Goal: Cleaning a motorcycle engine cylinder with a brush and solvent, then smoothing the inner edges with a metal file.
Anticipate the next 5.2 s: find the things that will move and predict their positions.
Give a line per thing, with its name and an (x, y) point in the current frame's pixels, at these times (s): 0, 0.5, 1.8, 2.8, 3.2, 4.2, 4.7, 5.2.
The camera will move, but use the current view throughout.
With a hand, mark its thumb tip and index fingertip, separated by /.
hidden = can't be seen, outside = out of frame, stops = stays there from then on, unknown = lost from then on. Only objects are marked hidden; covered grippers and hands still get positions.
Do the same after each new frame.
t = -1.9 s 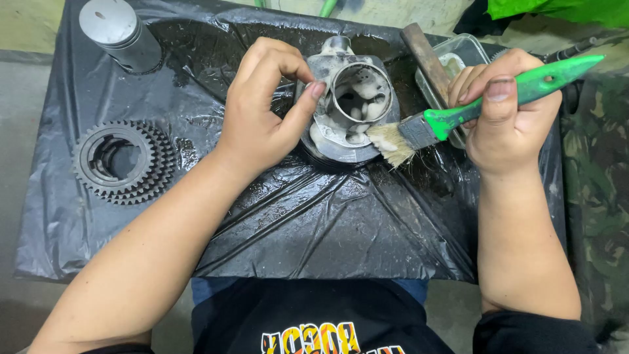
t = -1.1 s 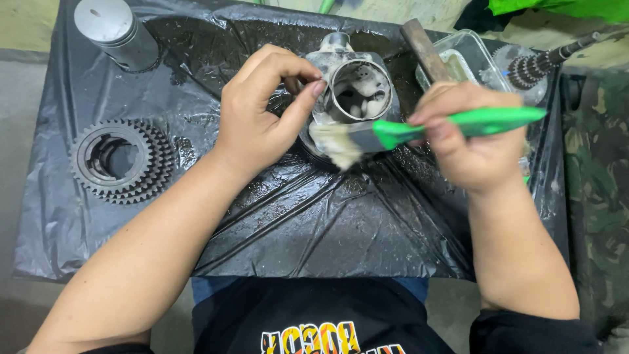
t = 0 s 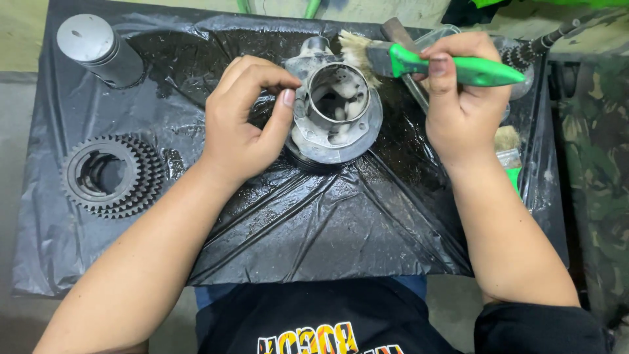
green-handled paintbrush: (429, 65) (464, 79) (461, 78) (460, 73) (482, 56) (484, 54) (480, 61) (479, 72)
left hand: (287, 88)/(294, 86) (287, 90)/(293, 87) (315, 123)/(307, 75) (322, 123)/(317, 105) (331, 119)/(320, 107) (330, 117)/(327, 105) (341, 116)/(332, 109) (330, 112)/(321, 97)
right hand: (441, 54)/(430, 58) (482, 41)/(453, 73) (473, 52)/(450, 70) (473, 49)/(454, 61) (512, 28)/(485, 43) (514, 22)/(483, 43) (505, 20)/(475, 53) (492, 31)/(467, 65)

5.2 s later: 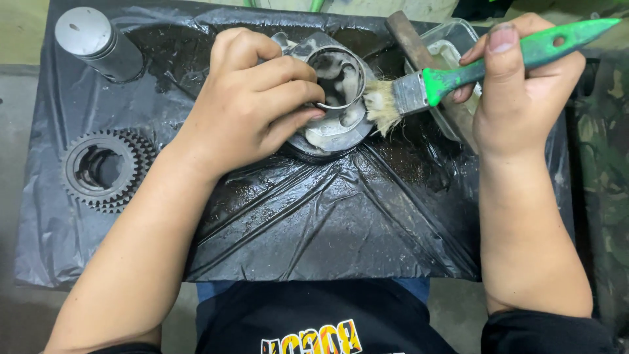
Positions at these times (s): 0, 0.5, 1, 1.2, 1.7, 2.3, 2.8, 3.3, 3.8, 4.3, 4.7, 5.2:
green-handled paintbrush: (486, 70) (481, 73) (437, 117) (463, 86) (435, 108) (380, 165) (387, 136) (439, 113) (428, 125) (433, 121) (458, 84) (432, 108)
left hand: (326, 110)/(318, 95) (341, 101)/(327, 93) (310, 98)/(321, 85) (309, 88)/(320, 81) (318, 98)/(322, 88) (323, 99)/(321, 90) (316, 99)/(321, 91) (314, 101)/(321, 93) (306, 98)/(320, 92) (313, 101)/(321, 92) stops
right hand: (500, 26)/(473, 62) (499, 62)/(480, 63) (441, 106)/(424, 119) (468, 62)/(457, 80) (451, 74)/(425, 107) (370, 155)/(366, 166) (387, 124)/(377, 132) (451, 84)/(434, 106) (437, 107)/(418, 121) (439, 101)/(426, 122) (482, 43)/(456, 76) (449, 72)/(425, 104)

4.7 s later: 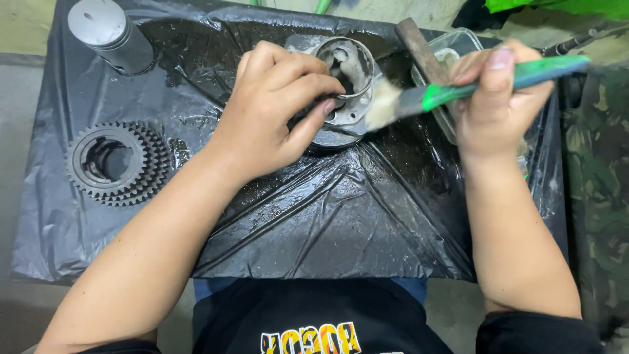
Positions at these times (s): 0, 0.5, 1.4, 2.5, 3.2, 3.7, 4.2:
green-handled paintbrush: (470, 89) (445, 111) (456, 91) (419, 114) (481, 93) (450, 88) (489, 37)
right hand: (497, 51)/(467, 81) (465, 77)/(438, 108) (488, 62)/(456, 82) (414, 123)/(411, 121) (523, 74)/(482, 89) (485, 92)/(452, 80) (536, 33)/(514, 38)

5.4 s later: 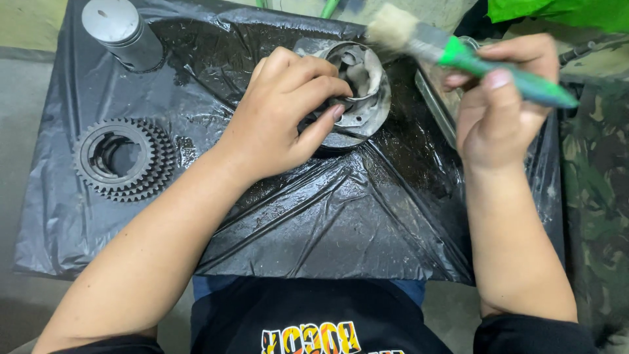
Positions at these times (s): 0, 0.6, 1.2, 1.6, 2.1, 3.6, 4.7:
green-handled paintbrush: (472, 64) (473, 78) (474, 54) (452, 64) (453, 73) (495, 62) (454, 117)
right hand: (497, 72)/(493, 56) (492, 81)/(485, 71) (551, 44)/(483, 38) (523, 39)/(464, 41) (494, 56)/(459, 71) (567, 37)/(510, 59) (476, 114)/(438, 116)

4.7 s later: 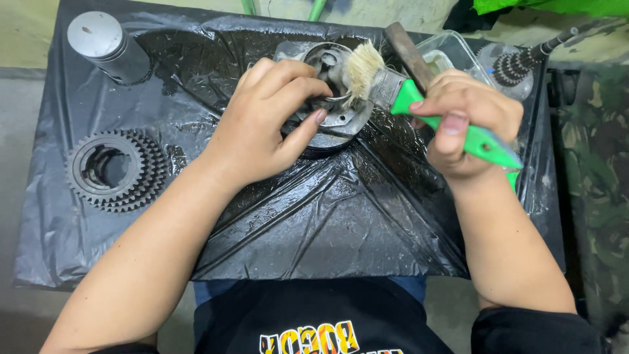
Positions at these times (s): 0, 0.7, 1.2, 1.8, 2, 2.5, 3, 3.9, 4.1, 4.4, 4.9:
green-handled paintbrush: (430, 112) (469, 74) (504, 48) (478, 52) (484, 50) (495, 47) (547, 40) (546, 32) (547, 35) (552, 26) (516, 40)
right hand: (450, 108)/(417, 112) (509, 76)/(465, 68) (529, 8)/(494, 41) (489, 21)/(466, 48) (498, 20)/(470, 47) (517, 13)/(485, 39) (614, 9)/(540, 41) (622, 19)/(563, 37) (627, 20)/(562, 41) outside/(569, 34) (558, 1)/(508, 37)

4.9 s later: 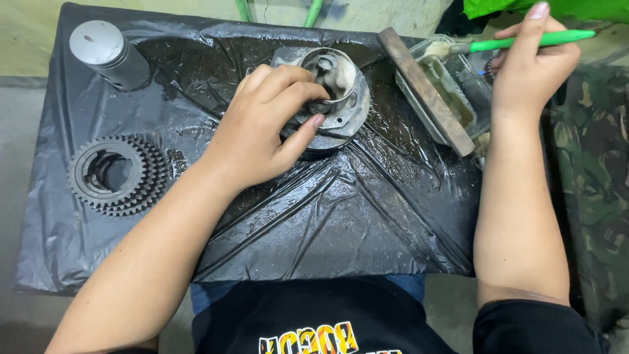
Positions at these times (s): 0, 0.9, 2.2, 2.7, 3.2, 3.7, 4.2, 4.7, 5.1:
green-handled paintbrush: (505, 43) (444, 70) (443, 81) (428, 114) (434, 89) (408, 91) (406, 148) (437, 94) (419, 127)
left hand: (319, 117)/(323, 95) (320, 118)/(324, 96) (321, 117)/(324, 97) (322, 120)/(326, 98) (321, 118)/(324, 97) (321, 117)/(324, 97) (322, 119)/(325, 97) (296, 112)/(324, 96) (303, 106)/(325, 97)
right hand: (543, 6)/(498, 41) (499, 50)/(457, 62) (479, 49)/(440, 76) (444, 105)/(412, 111) (465, 58)/(430, 81) (413, 93)/(401, 89) (421, 147)/(392, 148) (466, 63)/(430, 89) (440, 118)/(404, 125)

